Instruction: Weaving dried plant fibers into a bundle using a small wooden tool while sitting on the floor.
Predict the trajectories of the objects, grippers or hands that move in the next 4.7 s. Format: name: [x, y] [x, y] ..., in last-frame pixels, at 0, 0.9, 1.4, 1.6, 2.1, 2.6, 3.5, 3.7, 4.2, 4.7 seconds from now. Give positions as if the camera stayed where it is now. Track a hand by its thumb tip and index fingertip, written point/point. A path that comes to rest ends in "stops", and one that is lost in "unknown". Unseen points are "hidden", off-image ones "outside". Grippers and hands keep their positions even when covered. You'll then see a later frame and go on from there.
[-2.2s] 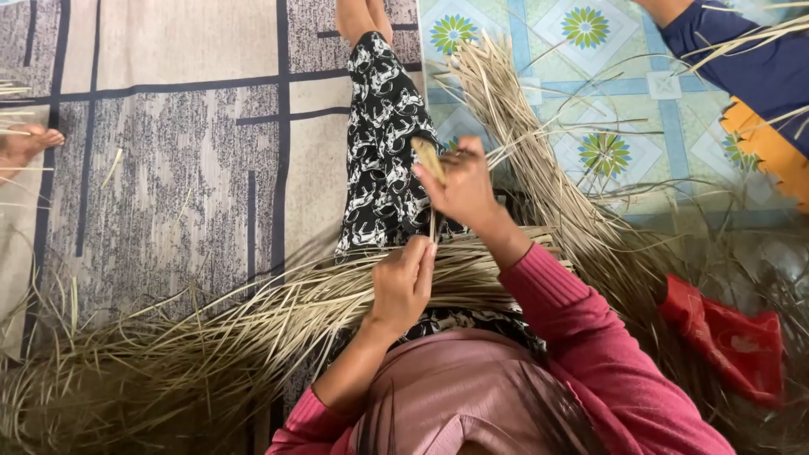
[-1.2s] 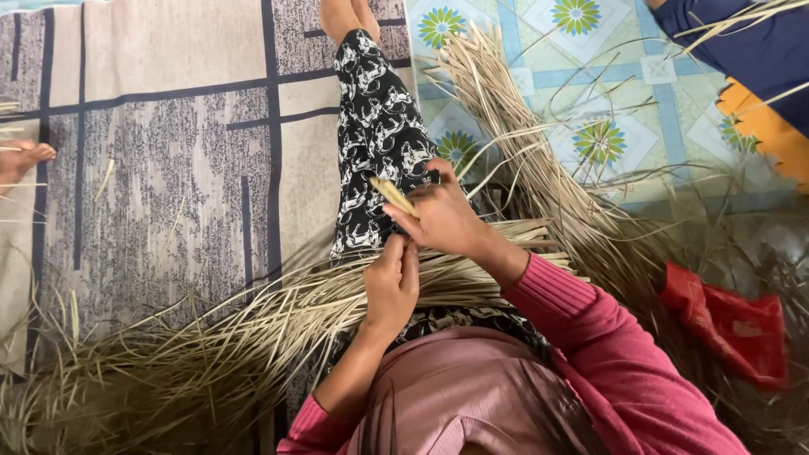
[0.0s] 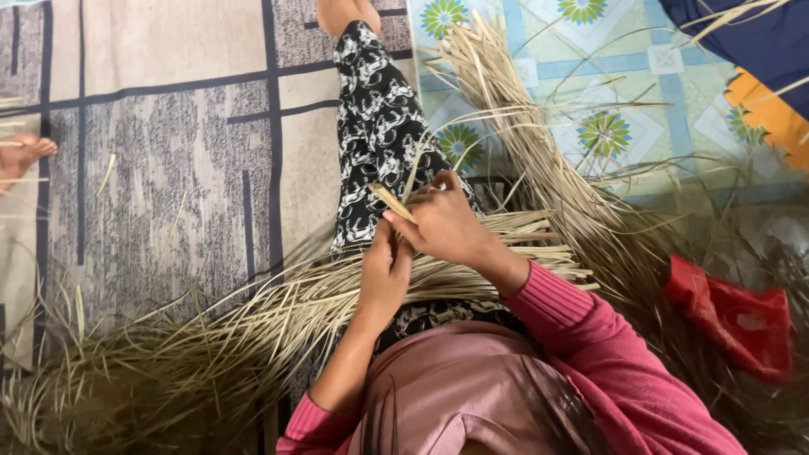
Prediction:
small flat wooden tool: [398, 207] [412, 202] [418, 174] [471, 112] [412, 212] [431, 158] [396, 230] [399, 221] [438, 155] [419, 156]
small bunch of dried fiber strips: [402, 230] [412, 235] [417, 232] [428, 226] [400, 233] [424, 234] [404, 256] [406, 253] [428, 239] [381, 221]
left hand: [408, 242]/[409, 235] [414, 242]/[419, 239] [418, 258]/[423, 272] [409, 281]/[409, 298] [408, 244]/[412, 260] [419, 269]/[423, 288] [404, 272]/[410, 269] [402, 268]/[412, 263] [416, 281]/[417, 287] [296, 248]/[279, 226]
right hand: [389, 217]/[411, 226] [399, 209]/[418, 223] [402, 175]/[392, 150] [446, 110]/[467, 136] [395, 222]/[407, 222] [418, 163]/[410, 132] [390, 239]/[408, 248] [391, 229]/[413, 238] [427, 157]/[422, 123] [409, 169]/[431, 194]

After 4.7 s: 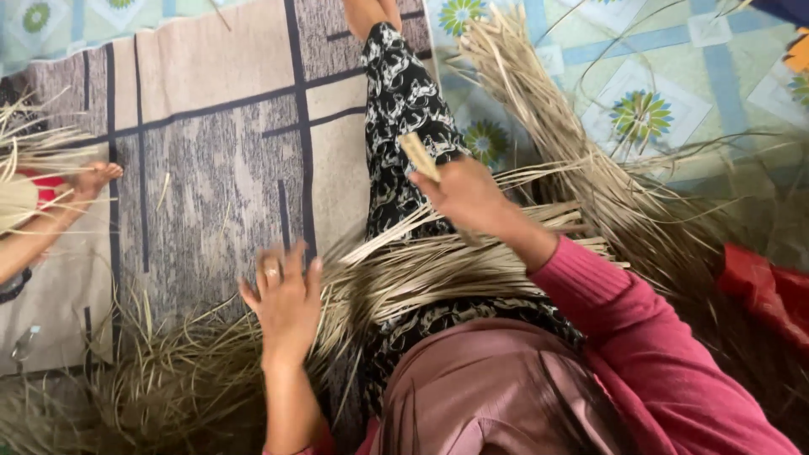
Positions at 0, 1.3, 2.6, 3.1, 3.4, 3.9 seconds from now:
small flat wooden tool: [427, 168] [371, 248] [396, 256] [410, 207] [441, 163] [524, 85]
small bunch of dried fiber strips: [394, 233] [387, 273] [408, 269] [429, 254] [441, 236] [479, 206]
left hand: [315, 262]/[302, 242] [389, 288]/[393, 277] [408, 275]/[418, 288] [427, 268]/[431, 287] [432, 271]/[436, 289] [435, 282]/[437, 296]
right hand: [418, 181]/[442, 204] [366, 256]/[398, 261] [389, 262]/[411, 255] [394, 206]/[419, 213] [419, 159]/[444, 175] [515, 80]/[531, 99]

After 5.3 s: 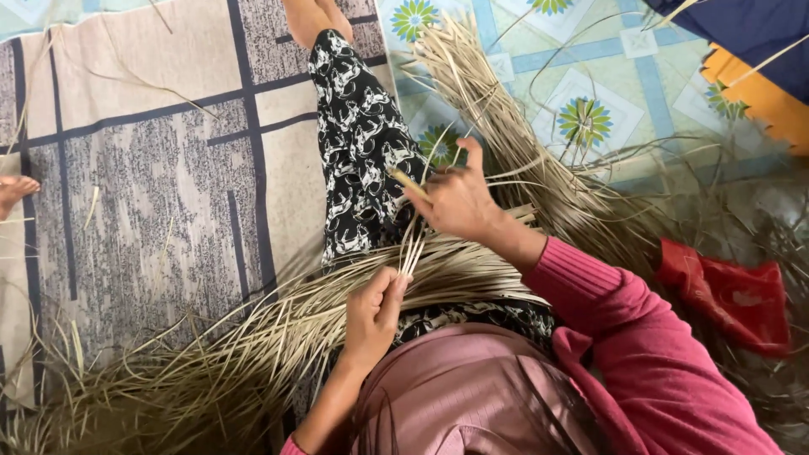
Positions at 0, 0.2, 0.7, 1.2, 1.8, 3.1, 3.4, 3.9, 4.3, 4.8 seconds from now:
small flat wooden tool: [413, 187] [449, 141] [478, 146] [380, 252] [485, 107] [516, 92] [432, 212] [403, 225] [497, 88] [420, 232]
small bunch of dried fiber strips: [412, 248] [419, 232] [411, 225] [389, 269] [435, 222] [420, 235] [403, 245] [409, 257] [427, 209] [307, 231]
left hand: [401, 276]/[407, 295] [387, 282]/[397, 298] [379, 265]/[391, 281] [384, 280]/[399, 284] [391, 295]/[395, 310] [385, 267]/[391, 291] [395, 254]/[400, 280] [398, 262]/[404, 278] [395, 249]/[391, 261] [403, 256]/[404, 243]
right hand: [398, 185]/[422, 199] [437, 134]/[442, 135] [464, 147]/[471, 109] [365, 249]/[386, 250] [471, 99]/[481, 121] [498, 93]/[504, 98] [417, 225]/[426, 244] [393, 245]/[422, 251] [488, 80]/[512, 119] [382, 220]/[392, 236]

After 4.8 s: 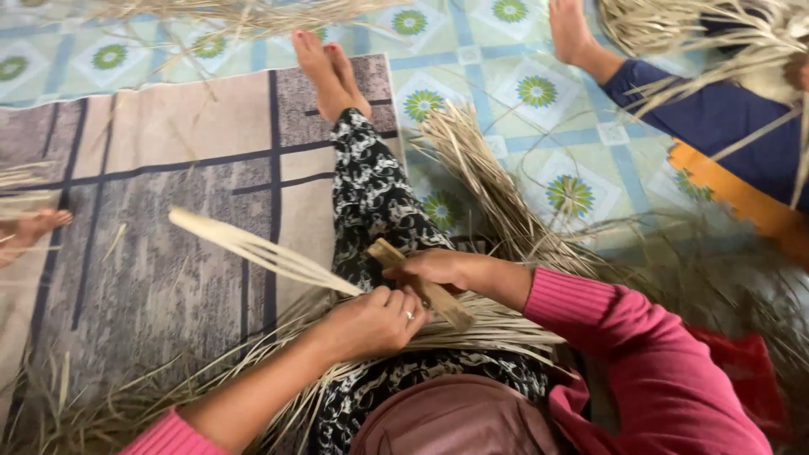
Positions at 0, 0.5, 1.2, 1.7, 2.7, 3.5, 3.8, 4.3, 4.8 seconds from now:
small flat wooden tool: [422, 286] [405, 268] [371, 273] [430, 201] [389, 278] [385, 289] [391, 275] [395, 239] [469, 152]
small bunch of dried fiber strips: [322, 276] [314, 326] [372, 299] [419, 278] [390, 298] [385, 303] [388, 299] [402, 285] [435, 260]
left hand: [406, 303]/[407, 292] [385, 304]/[398, 288] [379, 310]/[386, 304] [401, 315]/[408, 330] [393, 306]/[390, 303] [386, 311]/[381, 296] [391, 308]/[391, 299] [397, 301]/[398, 307] [404, 321]/[405, 329]
right hand: [389, 272]/[396, 288] [385, 268]/[407, 285] [361, 276]/[387, 290] [411, 206]/[440, 221] [380, 278]/[396, 284] [377, 287]/[397, 287] [382, 282]/[401, 291] [382, 240]/[396, 247] [461, 148]/[472, 159]

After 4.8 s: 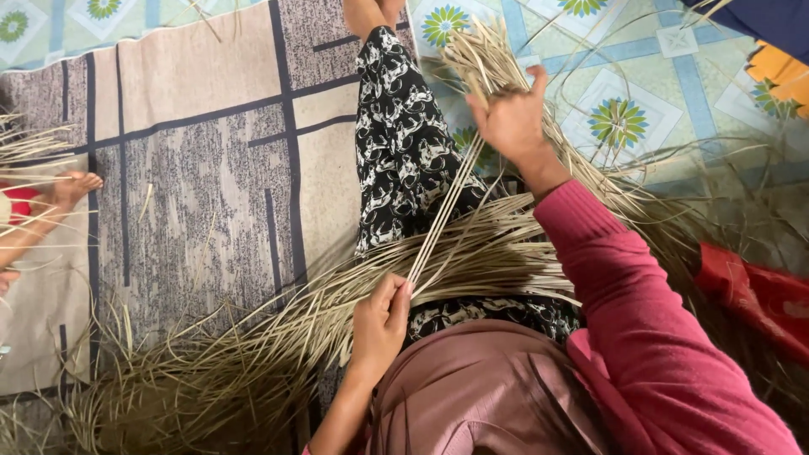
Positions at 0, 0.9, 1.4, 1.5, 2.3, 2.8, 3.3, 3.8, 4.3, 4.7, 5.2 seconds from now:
small flat wooden tool: [478, 94] [393, 234] [416, 173] [435, 141] [386, 253] [391, 249] [461, 134] [397, 212] [411, 214] [430, 199] [420, 213]
small bunch of dried fiber strips: [442, 221] [393, 262] [420, 245] [426, 235] [404, 285] [405, 276] [425, 253] hidden hidden hidden hidden
small bunch of dried fiber strips: hidden hidden hidden hidden hidden hidden hidden hidden [396, 257] [413, 254] [409, 255]
left hand: [411, 290]/[412, 298] [392, 273]/[403, 264] [410, 285]/[414, 290] [405, 292]/[410, 295] [408, 296]/[410, 300] [403, 288]/[406, 295] [389, 325]/[394, 331] [353, 274]/[341, 254] [391, 269]/[396, 275] [406, 270]/[407, 274] [414, 274]/[410, 274]
right hand: [468, 89]/[482, 101] [383, 251]/[414, 265] [418, 175]/[399, 154] [441, 153]/[426, 124] [385, 271]/[427, 282] [384, 252]/[400, 262] [457, 139]/[469, 153] [384, 219]/[419, 238] [397, 220]/[423, 232] [403, 207]/[424, 216] [401, 223]/[421, 239]

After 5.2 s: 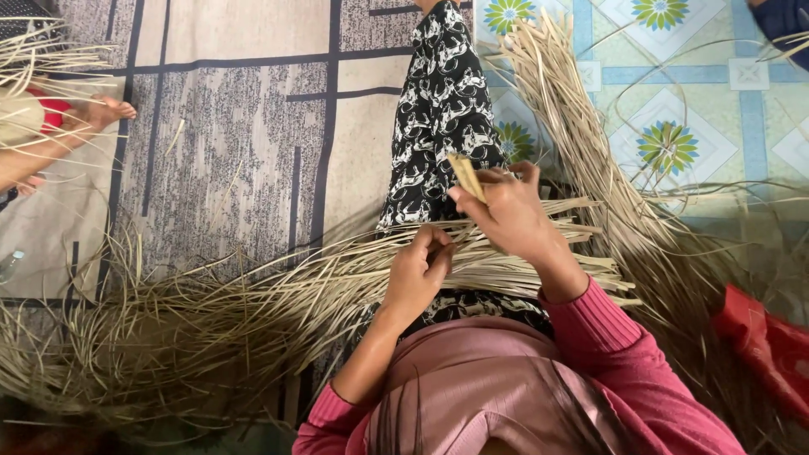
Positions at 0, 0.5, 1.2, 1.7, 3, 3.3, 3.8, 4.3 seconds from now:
small flat wooden tool: [473, 187] [507, 180] [509, 199] [496, 206] [458, 182] [520, 109] [655, 66] [459, 225]
small bunch of dried fiber strips: [453, 227] [464, 214] [463, 211] [455, 206] [463, 233] [489, 225] [451, 217] [444, 243]
left hand: [453, 249]/[449, 247] [445, 237]/[449, 244] [442, 235]/[442, 237] [440, 233]/[446, 236] [460, 242]/[464, 248] [465, 269]/[468, 279] [421, 249]/[425, 251] [447, 257]/[446, 250]
right hand: [453, 193]/[468, 214] [491, 199]/[497, 213] [474, 193]/[487, 206] [463, 212]/[477, 211] [445, 179]/[458, 190] [506, 110]/[518, 116] [642, 70]/[647, 49] [443, 224]/[459, 262]

